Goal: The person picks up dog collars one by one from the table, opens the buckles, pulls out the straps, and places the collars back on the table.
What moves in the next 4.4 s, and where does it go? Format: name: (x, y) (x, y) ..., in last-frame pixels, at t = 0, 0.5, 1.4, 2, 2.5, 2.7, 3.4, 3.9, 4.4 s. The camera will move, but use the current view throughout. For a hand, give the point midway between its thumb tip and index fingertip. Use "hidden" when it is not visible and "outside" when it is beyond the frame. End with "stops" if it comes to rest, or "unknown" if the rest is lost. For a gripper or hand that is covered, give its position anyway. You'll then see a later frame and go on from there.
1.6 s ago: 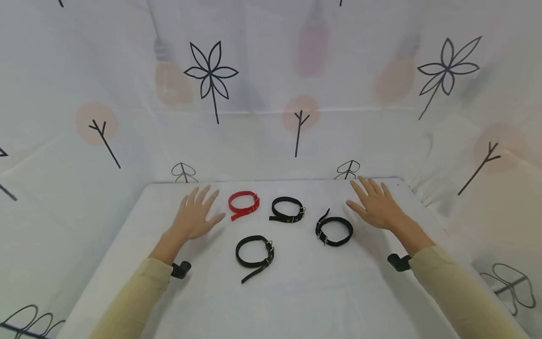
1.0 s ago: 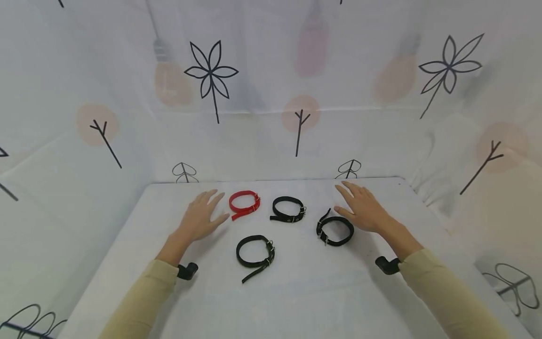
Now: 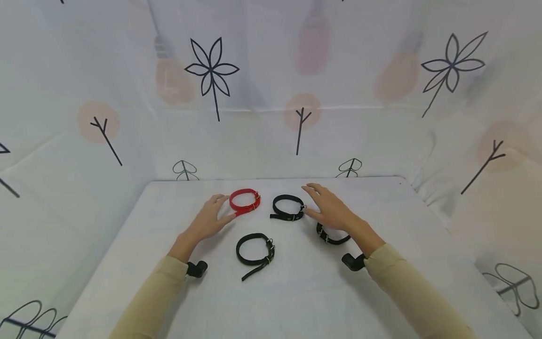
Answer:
red dog collar: (245, 202) (245, 202) (245, 202) (245, 200) (245, 201) (245, 200) (250, 199) (258, 204) (265, 205)
left hand: (239, 207) (239, 205) (244, 205) (247, 210) (247, 211) (246, 207) (246, 198) (255, 196) (264, 200)
right hand: (311, 199) (294, 199) (269, 201) (262, 206) (261, 208) (261, 205) (263, 198) (272, 198) (281, 200)

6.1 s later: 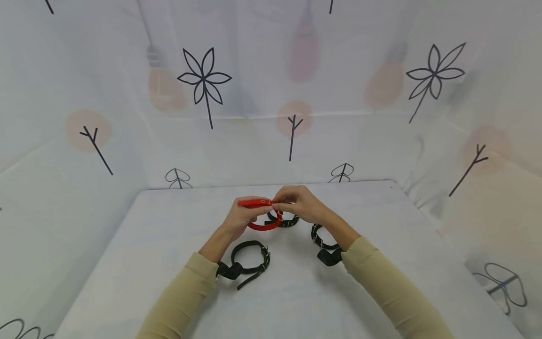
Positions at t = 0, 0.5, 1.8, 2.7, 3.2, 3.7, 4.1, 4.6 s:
left hand: (278, 206) (278, 206) (274, 202) (276, 204) (274, 202) stops
right hand: (280, 207) (280, 207) (289, 200) (285, 201) (287, 198) (291, 192) (294, 189) (298, 182)

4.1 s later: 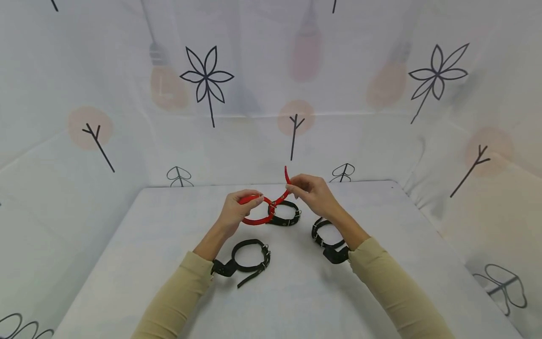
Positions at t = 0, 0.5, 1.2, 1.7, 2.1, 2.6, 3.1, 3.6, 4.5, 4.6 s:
red dog collar: (261, 209) (267, 207) (268, 212) (266, 212) (268, 211) (267, 213) (268, 212) (272, 212) (265, 209) (265, 209)
left hand: (270, 198) (272, 200) (285, 206) (284, 207) (281, 205) (282, 208) (280, 204) (284, 204) (279, 199) (277, 197)
right hand: (295, 188) (300, 182) (295, 185) (286, 200) (287, 198) (286, 198) (288, 195) (285, 194) (283, 197) (282, 200)

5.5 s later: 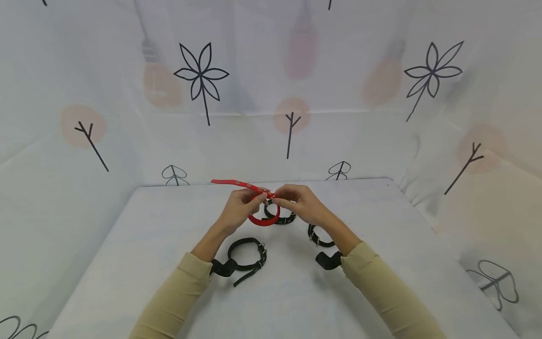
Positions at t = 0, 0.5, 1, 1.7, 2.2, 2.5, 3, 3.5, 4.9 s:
red dog collar: (264, 208) (263, 206) (266, 209) (268, 210) (269, 212) (271, 213) (269, 212) (273, 217) (272, 226)
left hand: (274, 199) (269, 195) (274, 196) (271, 194) (273, 197) (272, 199) (269, 194) (278, 202) (262, 197)
right hand: (280, 201) (284, 203) (281, 202) (282, 201) (282, 202) (279, 199) (287, 201) (281, 202) (300, 198)

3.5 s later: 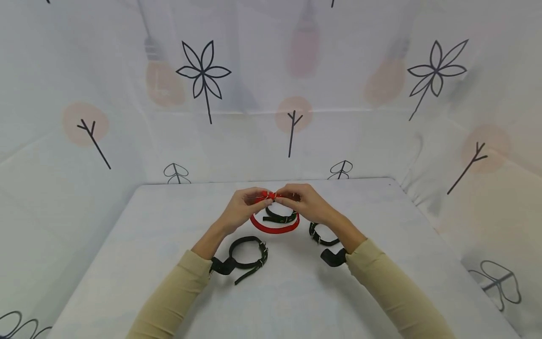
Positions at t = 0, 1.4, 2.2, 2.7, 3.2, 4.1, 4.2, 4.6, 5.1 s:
red dog collar: (274, 216) (273, 225) (277, 206) (283, 198) (286, 190) stops
left hand: (279, 200) (264, 195) (236, 187) (234, 194) (236, 195) (242, 184) (244, 184) (243, 187) (233, 188)
right hand: (282, 201) (301, 197) (336, 186) (348, 181) (354, 179) (346, 174) (345, 174) (343, 180) (346, 185)

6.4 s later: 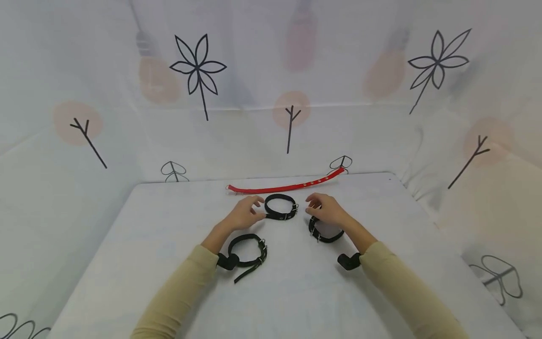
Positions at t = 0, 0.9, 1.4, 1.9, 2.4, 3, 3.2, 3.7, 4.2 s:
black dog collar: (280, 207) (281, 208) (280, 198) (278, 199) (275, 202) (273, 204) (271, 206) stops
left hand: (272, 209) (279, 214) (278, 205) (275, 198) (274, 196) (277, 197) (282, 200) stops
right hand: (314, 206) (299, 215) (298, 203) (296, 199) (294, 197) (293, 199) (288, 200) stops

